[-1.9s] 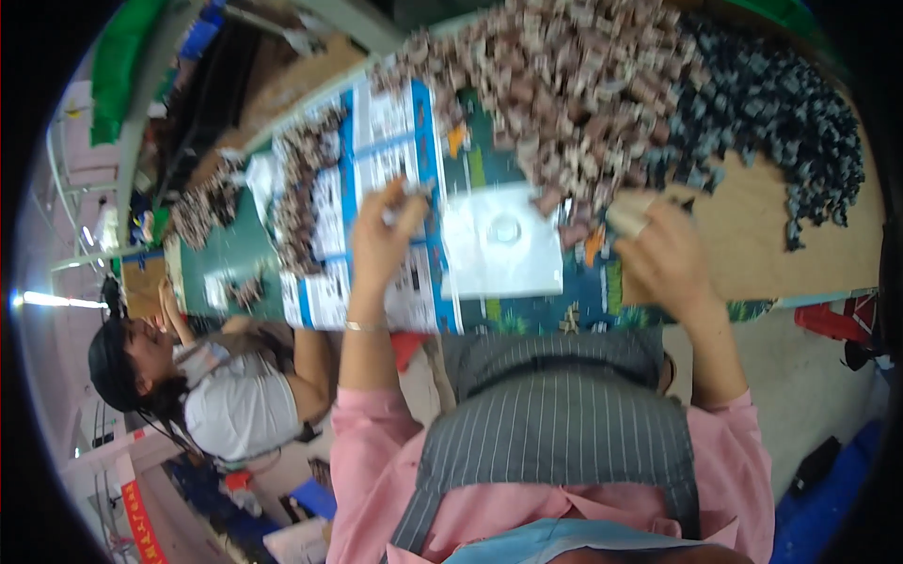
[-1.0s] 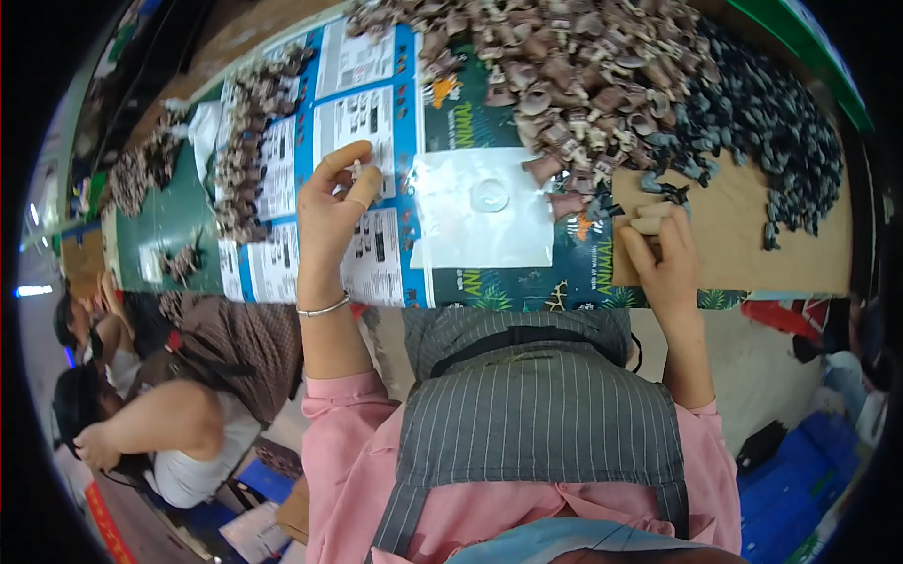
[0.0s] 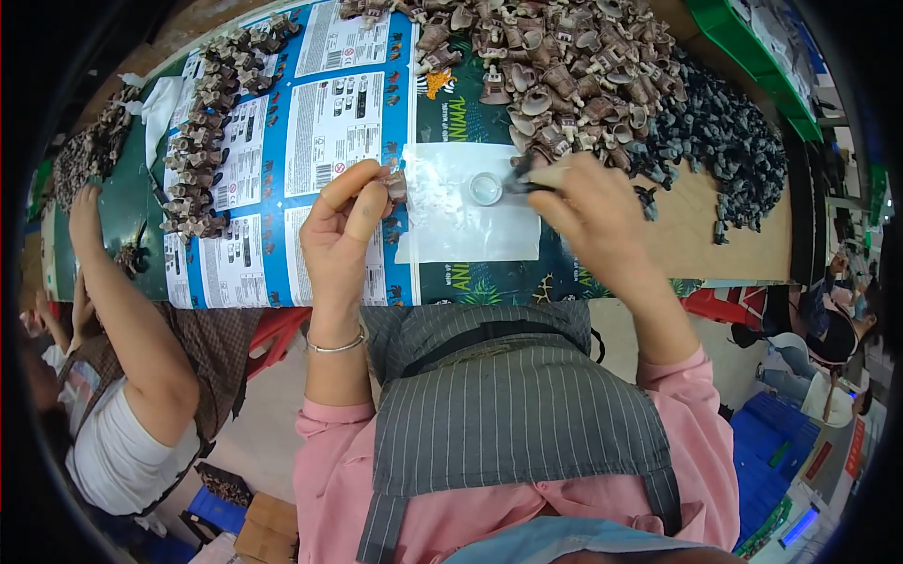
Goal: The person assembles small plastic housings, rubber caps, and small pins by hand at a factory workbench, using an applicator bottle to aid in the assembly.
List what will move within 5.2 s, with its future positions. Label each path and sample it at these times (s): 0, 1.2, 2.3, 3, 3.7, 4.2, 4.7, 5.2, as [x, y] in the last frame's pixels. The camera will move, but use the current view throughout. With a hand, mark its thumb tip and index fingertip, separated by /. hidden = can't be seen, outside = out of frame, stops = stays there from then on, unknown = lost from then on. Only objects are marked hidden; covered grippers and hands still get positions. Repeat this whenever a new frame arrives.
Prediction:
brown plastic housing: [395, 186] [451, 183] hidden [358, 206] [216, 108] hidden hidden hidden
black and grey cap piece: [519, 178] [476, 179] hidden [370, 200] [222, 116] hidden hidden hidden
left hand: [377, 192]/[372, 165] [429, 187]/[435, 160] [390, 220]/[374, 185] [372, 214]/[351, 176] [244, 115]/[203, 93] [314, 172]/[307, 161] [317, 183]/[311, 170] [320, 183]/[313, 169]
right hand: [541, 201]/[547, 184] [494, 207]/[504, 189] [371, 220]/[374, 204] [446, 213]/[436, 200] [598, 217]/[613, 206] [590, 238]/[608, 220] stops

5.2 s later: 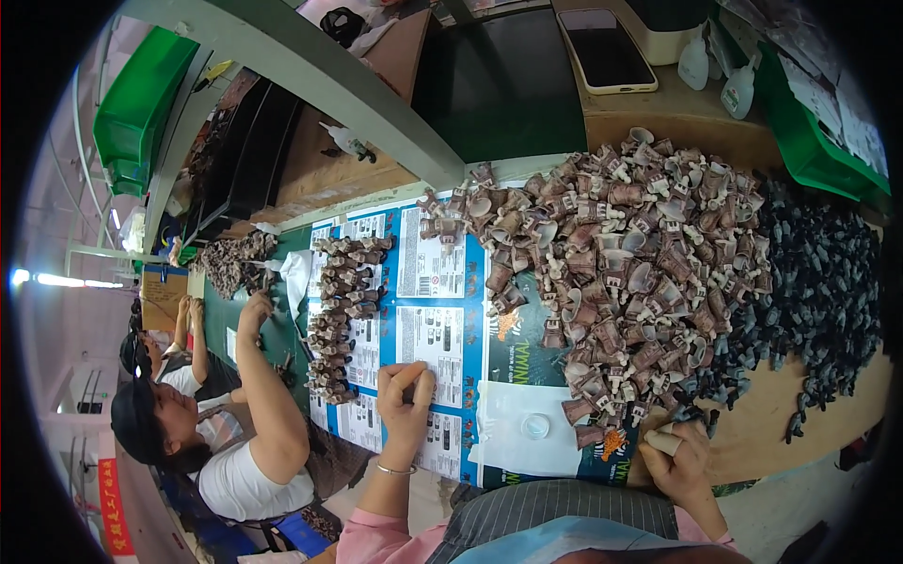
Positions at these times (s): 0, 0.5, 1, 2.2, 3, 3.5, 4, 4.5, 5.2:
brown plastic housing: [506, 299] [506, 299] [506, 299] [476, 313] [432, 383] [444, 386] [446, 391] [448, 384] [443, 403]
black and grey cap piece: hidden hidden hidden hidden hidden [644, 421] [644, 421] [644, 421] [569, 415]
left hand: [428, 375]/[421, 367] [429, 373]/[422, 363] [429, 373]/[423, 364] [477, 319]/[475, 295] [432, 391]/[424, 367] [448, 397]/[435, 374] [456, 394]/[445, 374] [456, 383]/[453, 364] [440, 406]/[434, 379]
right hand: [639, 449]/[652, 438] [638, 445]/[651, 433] [642, 442]/[653, 433] [690, 438]/[703, 425] [651, 441]/[656, 430] [667, 436]/[673, 421] [664, 438]/[668, 411] [684, 407]/[684, 391] [580, 434]/[574, 429]

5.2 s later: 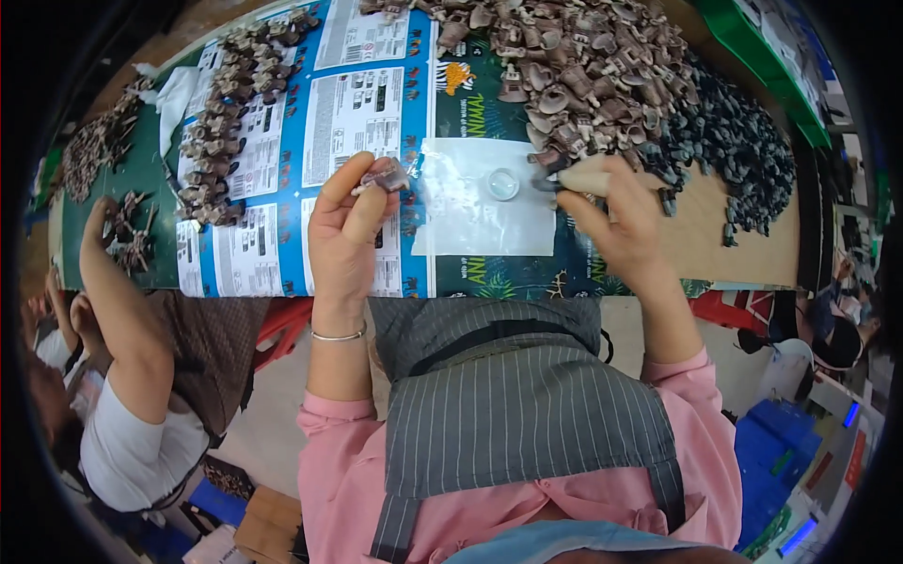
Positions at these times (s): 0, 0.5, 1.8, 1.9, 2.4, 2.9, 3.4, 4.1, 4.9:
brown plastic housing: [388, 175] [410, 193] [439, 194] [430, 197] [425, 204] [421, 210] [417, 216] hidden hidden
black and grey cap piece: [549, 176] [512, 190] [460, 191] [448, 193] hidden hidden hidden hidden hidden
left hand: [374, 193]/[366, 157] [394, 204]/[390, 173] [422, 195]/[418, 162] [418, 192]/[412, 159] [433, 240]/[423, 204] [439, 232]/[425, 200] [428, 219]/[411, 187] [287, 110]/[231, 81] [399, 93]/[383, 67]
right hand: [565, 198]/[568, 180] [527, 217]/[527, 206] [462, 231]/[473, 215] [452, 231]/[463, 217] [422, 242]/[414, 224] [424, 229]/[417, 217] [475, 220]/[468, 211] [626, 219]/[632, 206] [641, 247]/[648, 230]

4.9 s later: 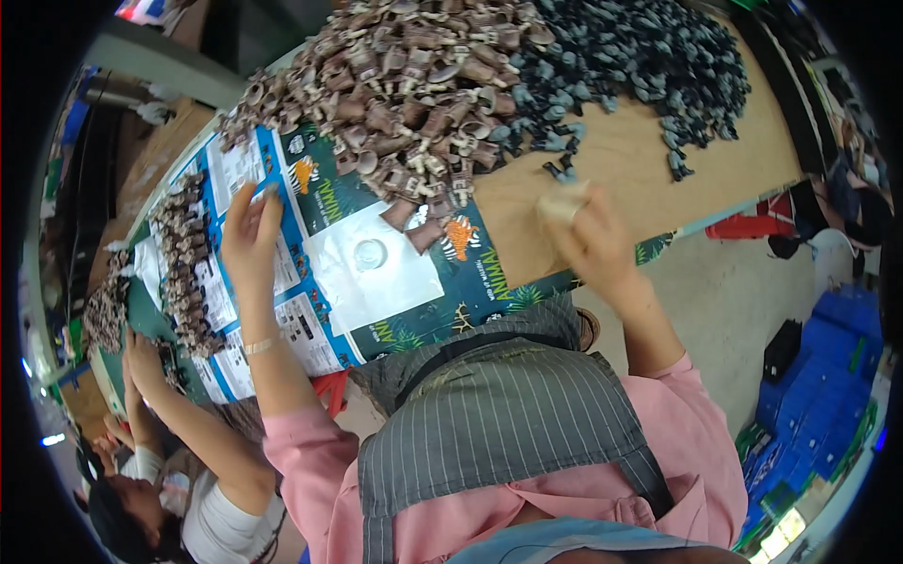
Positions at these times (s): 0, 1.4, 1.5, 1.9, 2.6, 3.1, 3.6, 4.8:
brown plastic housing: hidden [317, 279] [319, 280] [329, 281] [346, 272] [347, 271] hidden [319, 302]
black and grey cap piece: [562, 171] [367, 245] [368, 241] [370, 245] [377, 228] [340, 269] hidden [314, 301]
left hand: [277, 200]/[260, 182] [309, 300]/[300, 271] [314, 301]/[304, 271] [332, 301]/[317, 270] [342, 288]/[334, 260] [344, 283]/[339, 252] [329, 301]/[310, 283] [342, 299]/[313, 275]
right hand: [548, 230]/[544, 211] [404, 261]/[403, 252] [401, 255]/[400, 247] [401, 259]/[400, 253] [406, 234]/[405, 215] [375, 286]/[365, 271] [329, 321]/[309, 303] [356, 308]/[328, 301]

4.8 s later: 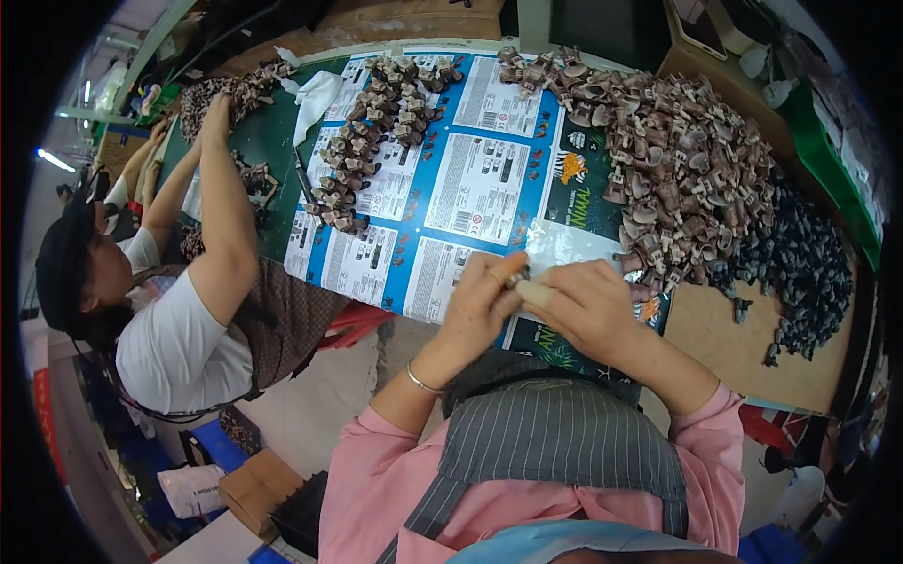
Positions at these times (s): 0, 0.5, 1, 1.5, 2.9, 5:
brown plastic housing: [511, 278] [384, 161] hidden hidden hidden hidden
brown plastic housing: hidden hidden hidden hidden [503, 220] [564, 273]
black and grey cap piece: [741, 307] [741, 307] [741, 307] [741, 307] [709, 315] [577, 282]
left hand: [516, 285]/[518, 251] [409, 162]/[371, 124] [521, 103]/[505, 58] [553, 144]/[551, 108] [495, 236]/[505, 208] [552, 284]/[555, 248]
right hand: [550, 308]/[539, 288] [694, 310]/[704, 299] [691, 304]/[701, 294] [686, 306]/[695, 296] [701, 332]/[710, 321] [573, 307]/[588, 296]

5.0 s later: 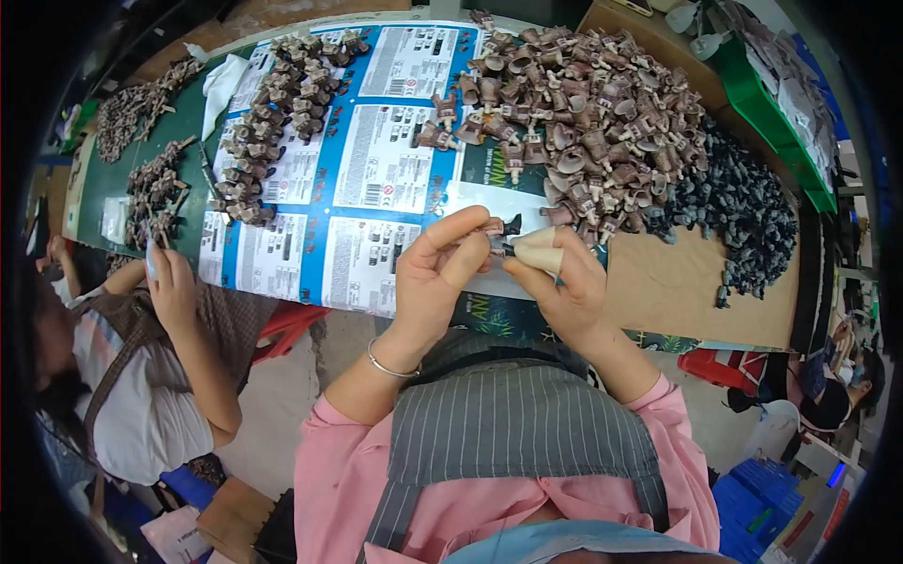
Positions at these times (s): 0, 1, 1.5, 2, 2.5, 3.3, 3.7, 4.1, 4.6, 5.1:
brown plastic housing: [491, 231] hidden hidden hidden [352, 191] hidden hidden hidden hidden hidden
translucent applicator bottle: hidden hidden hidden hidden hidden hidden [713, 48] [713, 48] [714, 49] [718, 172]
left hand: [479, 245]/[478, 207] [453, 260]/[443, 224] [453, 257]/[444, 220] [460, 253]/[446, 216] [375, 200]/[341, 169] [314, 155]/[278, 127] [320, 183]/[280, 156] [367, 209]/[359, 187] [398, 200]/[390, 181] [401, 206]/[397, 188]
right hand: [505, 268]/[520, 252] [442, 259]/[432, 250] [441, 253]/[431, 240] [462, 249]/[451, 235] [631, 227]/[632, 216] [615, 240]/[624, 228] [639, 234]/[651, 221] [692, 69]/[720, 65] [696, 46]/[708, 55] [705, 188]/[708, 166]

